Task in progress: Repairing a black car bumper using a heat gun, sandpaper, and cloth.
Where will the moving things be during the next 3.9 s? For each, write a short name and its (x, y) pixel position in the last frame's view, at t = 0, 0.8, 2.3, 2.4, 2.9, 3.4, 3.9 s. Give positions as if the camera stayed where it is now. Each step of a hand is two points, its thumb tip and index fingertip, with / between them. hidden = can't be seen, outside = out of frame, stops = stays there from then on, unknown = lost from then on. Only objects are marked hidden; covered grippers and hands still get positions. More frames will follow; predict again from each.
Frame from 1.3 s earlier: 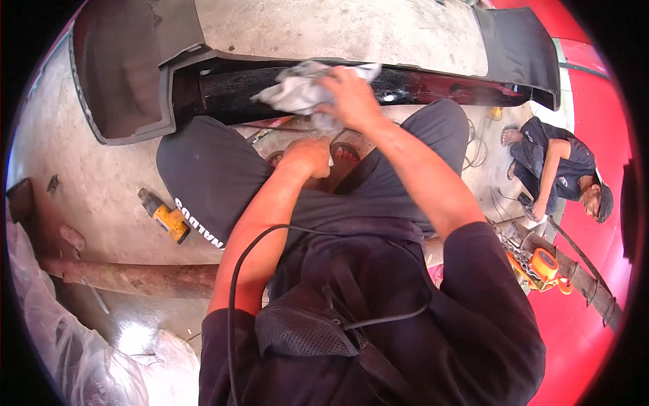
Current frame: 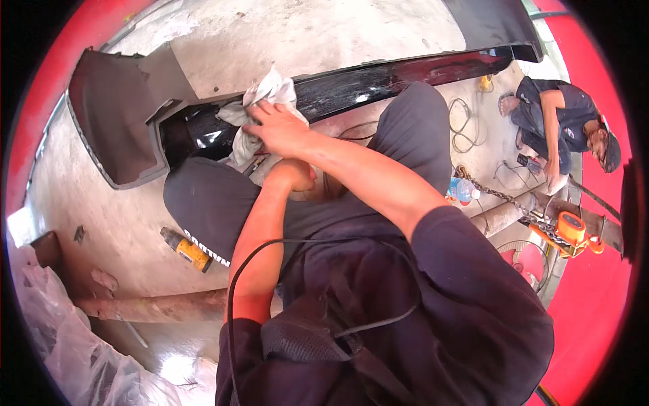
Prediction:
white cloth rag: (260, 112) (251, 113) (283, 111) stops
black and red device with power cord: (530, 164) (530, 164) (530, 164) (530, 164) (530, 164) (529, 153) (515, 150)
left hand: (309, 182)/(311, 166) (300, 174)/(302, 163) (290, 190)/(280, 173) (289, 191)/(280, 174) (284, 193)/(273, 179) stops
right hand: (259, 136)/(248, 128) (239, 128)/(242, 114) (479, 142)/(475, 139) (487, 153)/(483, 153) (494, 158)/(486, 163) (454, 144)/(456, 141) (442, 145)/(445, 150)

